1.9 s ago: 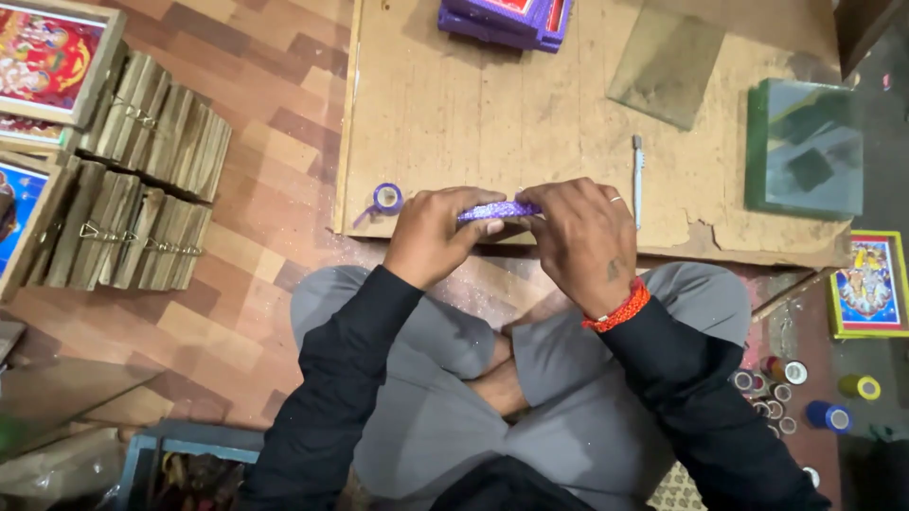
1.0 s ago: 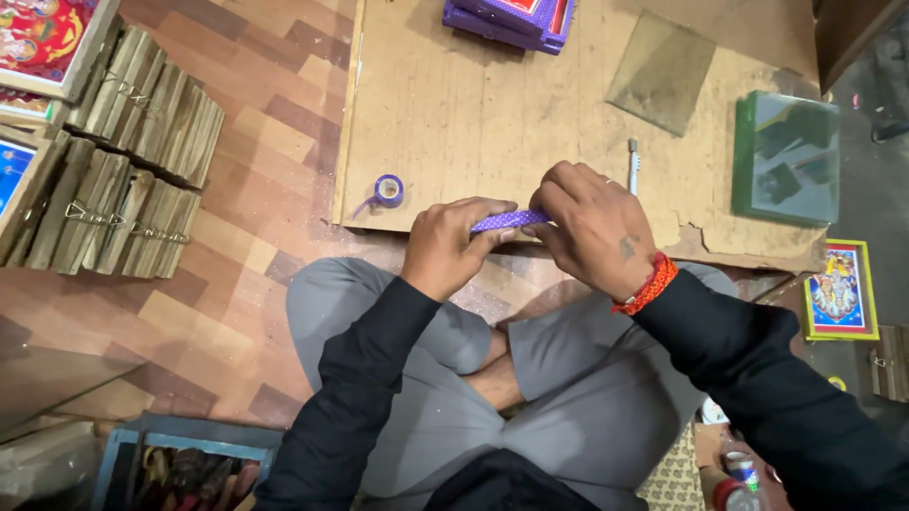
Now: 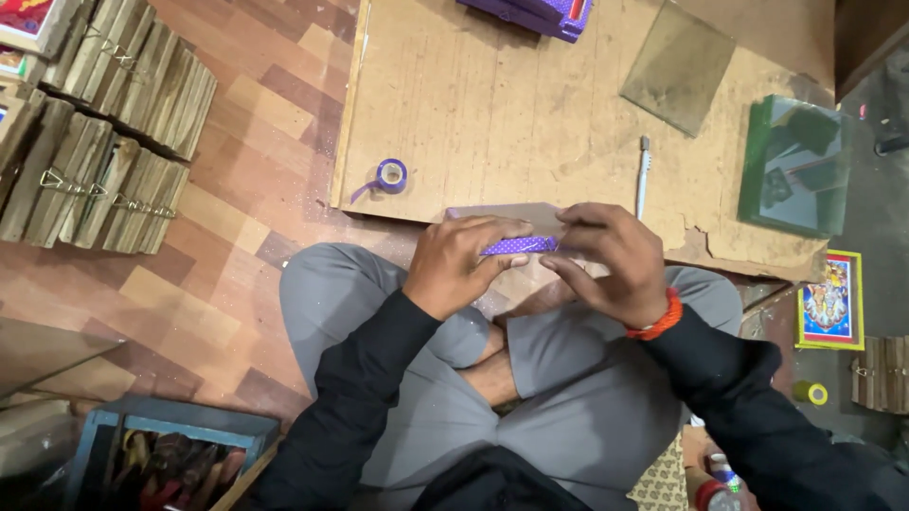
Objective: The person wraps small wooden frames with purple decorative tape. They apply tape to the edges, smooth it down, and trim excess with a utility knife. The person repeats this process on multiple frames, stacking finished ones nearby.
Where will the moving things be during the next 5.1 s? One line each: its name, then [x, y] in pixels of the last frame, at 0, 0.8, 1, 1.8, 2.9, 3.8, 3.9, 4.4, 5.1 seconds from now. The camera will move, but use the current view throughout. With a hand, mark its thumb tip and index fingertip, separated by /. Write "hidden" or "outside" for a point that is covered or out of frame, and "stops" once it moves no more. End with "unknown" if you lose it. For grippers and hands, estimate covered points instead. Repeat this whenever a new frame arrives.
purple-taped picture frame: [528, 246] [537, 241] [536, 242] [527, 216] outside outside stops
wooden frame with red and green picture: [20, 11] [20, 11] [20, 11] [20, 11] [20, 11] outside outside [484, 58] [506, 162]
purple dotted tape roll: [391, 175] [391, 175] [391, 175] [391, 175] [403, 154] [399, 94] stops
clear glass pane: [677, 67] [677, 67] [677, 67] [677, 67] [677, 67] [677, 67] [677, 67] [677, 67] [690, 47]
left hand: [523, 260]/[527, 229] [522, 257]/[527, 227] [524, 255]/[527, 226] [533, 223]/[519, 192] [401, 155]/[402, 124] outside outside [410, 81]/[408, 63] [566, 206]/[559, 178]
right hand: [550, 255]/[569, 231] [561, 240]/[584, 167] [554, 226]/[575, 172] [567, 228]/[554, 199] outside [614, 159]/[623, 146] [643, 136]/[657, 103] [652, 88]/[667, 56] [681, 73]/[667, 45]

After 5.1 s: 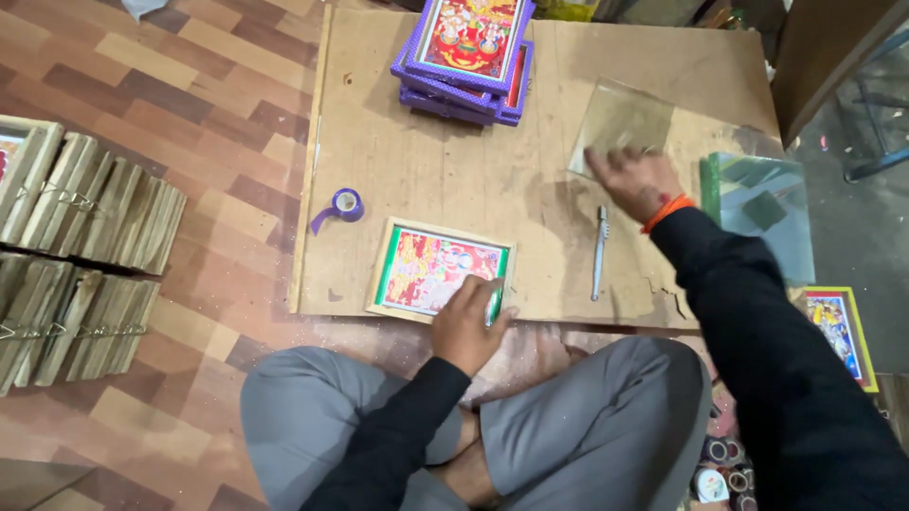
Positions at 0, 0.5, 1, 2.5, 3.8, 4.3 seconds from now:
purple dotted tape roll: [347, 204] [347, 204] [347, 204] [343, 205] [510, 364] [504, 358]
clear glass pane: [622, 132] [457, 261] [443, 279] [442, 264] stops
left hand: [511, 311]/[501, 284] [406, 288]/[406, 264] [379, 311]/[367, 274] [352, 220]/[337, 180] [361, 281]/[348, 293] [361, 277]/[349, 289]
right hand: [607, 170]/[588, 147] [568, 235]/[584, 203] [491, 324]/[496, 300] [472, 333]/[494, 299] [511, 385]/[488, 342] [507, 377]/[481, 336]

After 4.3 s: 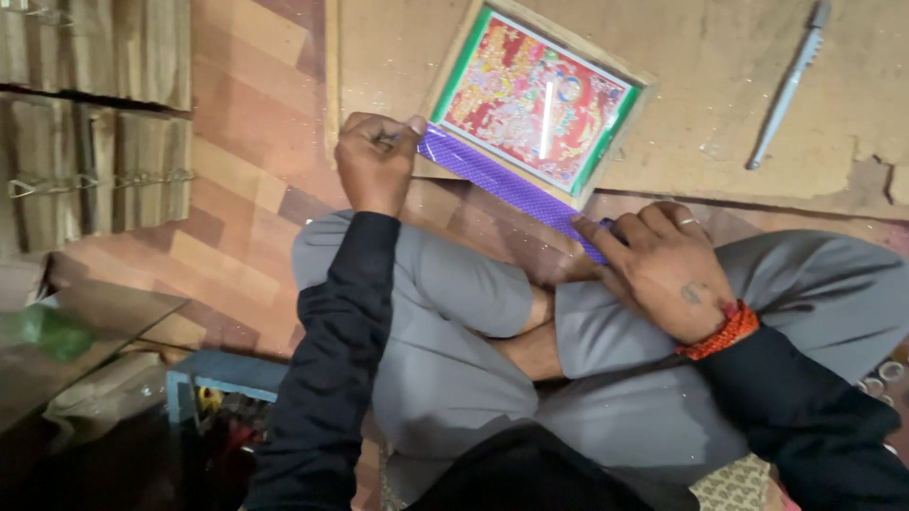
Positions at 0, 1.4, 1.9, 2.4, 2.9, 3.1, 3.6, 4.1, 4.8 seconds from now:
wooden frame with red and green picture: [537, 102] [514, 119] [525, 123] [522, 133] [513, 146] [511, 144] [507, 140] [520, 138] [527, 167]
clear glass pane: [537, 102] [514, 119] [525, 123] [522, 133] [513, 146] [511, 144] [507, 140] [520, 138] [527, 167]
left hand: [419, 121]/[404, 137] [510, 234]/[470, 156] [494, 258]/[460, 158] [431, 161]/[422, 122] [434, 208]/[434, 170] [433, 208]/[433, 170] [404, 206]/[424, 169] [388, 201]/[412, 177] [415, 239]/[439, 205]
right hand: [604, 269]/[577, 215] [574, 217]/[558, 178] [586, 216]/[563, 177] [577, 223]/[566, 187] [559, 237]/[556, 206] [555, 232]/[553, 201] [560, 237]/[534, 192] [405, 189]/[382, 128] [518, 199]/[514, 183]

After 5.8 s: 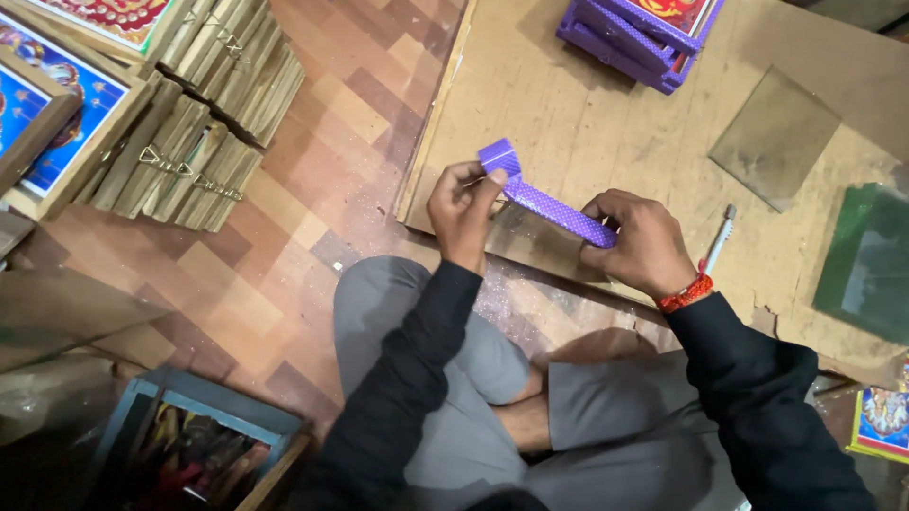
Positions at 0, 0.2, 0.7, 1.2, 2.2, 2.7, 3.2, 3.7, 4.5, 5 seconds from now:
wooden frame with red and green picture: [565, 227] [564, 223] [598, 240] [603, 238] [627, 317] [636, 323] [619, 358] [638, 385] stops
purple dotted tape roll: [498, 159] [484, 175] [481, 180] [478, 184] [501, 246] [495, 257] [611, 251] [663, 289] [542, 254] [552, 269]
clear glass pane: hidden hidden hidden hidden [624, 326] [632, 332] [618, 362] [638, 385] stops
left hand: [497, 176]/[488, 170] [485, 192]/[484, 165] [541, 215]/[479, 152] [545, 212]/[479, 149] [539, 263]/[531, 234] [541, 276]/[522, 239] [636, 348]/[626, 271] [667, 355]/[641, 303] [621, 303]/[548, 210] [630, 316]/[556, 228]
right hand: [591, 244]/[588, 223] [591, 244]/[589, 222] [547, 231]/[541, 181] [557, 220]/[555, 195] [734, 366]/[767, 351] [779, 370]/[837, 420] [618, 356]/[635, 316] [633, 374]/[648, 351] [671, 387]/[684, 369] [748, 358]/[723, 346]

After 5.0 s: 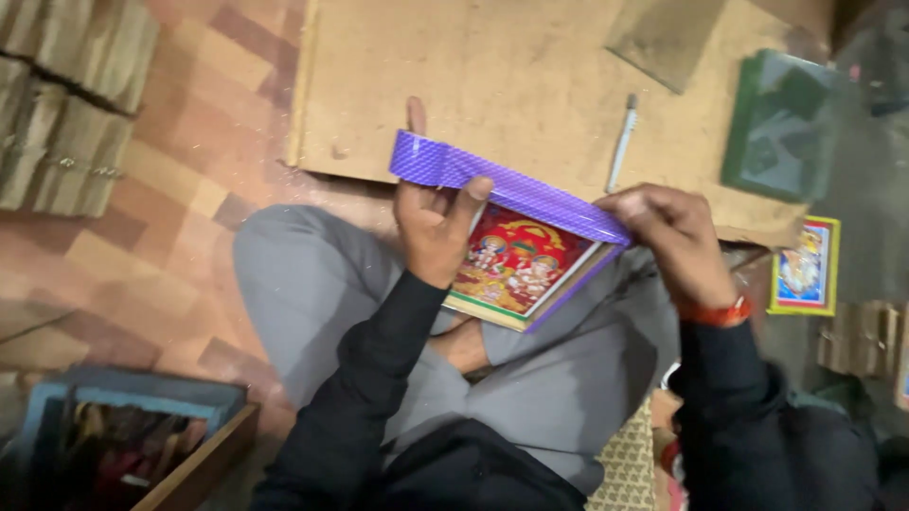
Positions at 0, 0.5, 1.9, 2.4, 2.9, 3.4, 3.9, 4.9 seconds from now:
wooden frame with red and green picture: [523, 255] [531, 257] [470, 107] [475, 113] [485, 131] [492, 147] [493, 163] [470, 155]
purple dotted tape roll: [418, 158] [431, 157] [347, 57] [346, 44] [342, 89] [356, 115] [353, 130] [354, 132]
clear glass pane: [520, 258] [528, 260] hidden [475, 126] [483, 146] hidden hidden hidden
left hand: [490, 183]/[413, 113] [491, 179]/[427, 110] [426, 62]/[331, 3] [427, 58]/outside [430, 90]/[326, 42] [437, 122]/[339, 63] [434, 138]/[339, 78] [432, 140]/[343, 83]
right hand: [623, 213]/[605, 210] [525, 228]/[512, 159] [477, 120]/[451, 60] [568, 140]/[550, 100] [573, 130]/[597, 103] [608, 138]/[621, 100] [558, 122]/[559, 68] [521, 118]/[551, 63]

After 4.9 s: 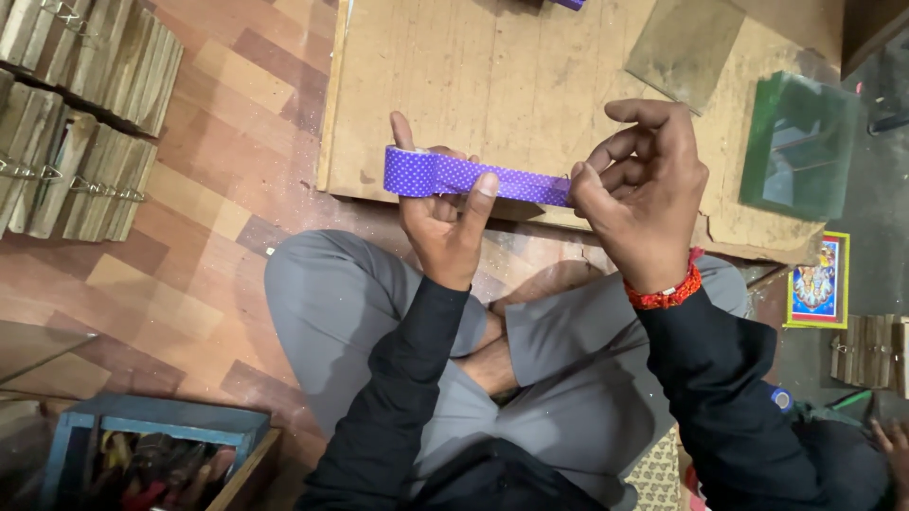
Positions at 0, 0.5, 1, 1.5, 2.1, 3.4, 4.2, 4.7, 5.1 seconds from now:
wooden frame with red and green picture: [528, 196] [537, 193] [547, 173] [549, 181] [546, 184] [537, 174] [541, 186] stops
purple dotted tape roll: [409, 172] [408, 171] [416, 142] [416, 148] [424, 167] [421, 164] [419, 172] stops
left hand: [490, 180]/[397, 122] [489, 178]/[396, 120] [498, 150]/[405, 94] [493, 154]/[404, 101] [495, 173]/[414, 131] [498, 164]/[409, 124] [496, 172]/[407, 130] stops
right hand: [582, 161]/[617, 110] [597, 163]/[599, 138] [570, 190]/[579, 156] [616, 199]/[624, 165] [552, 197]/[543, 165] [560, 178]/[573, 154] [550, 201]/[572, 166] [553, 193]/[573, 188] [556, 197]/[572, 172]

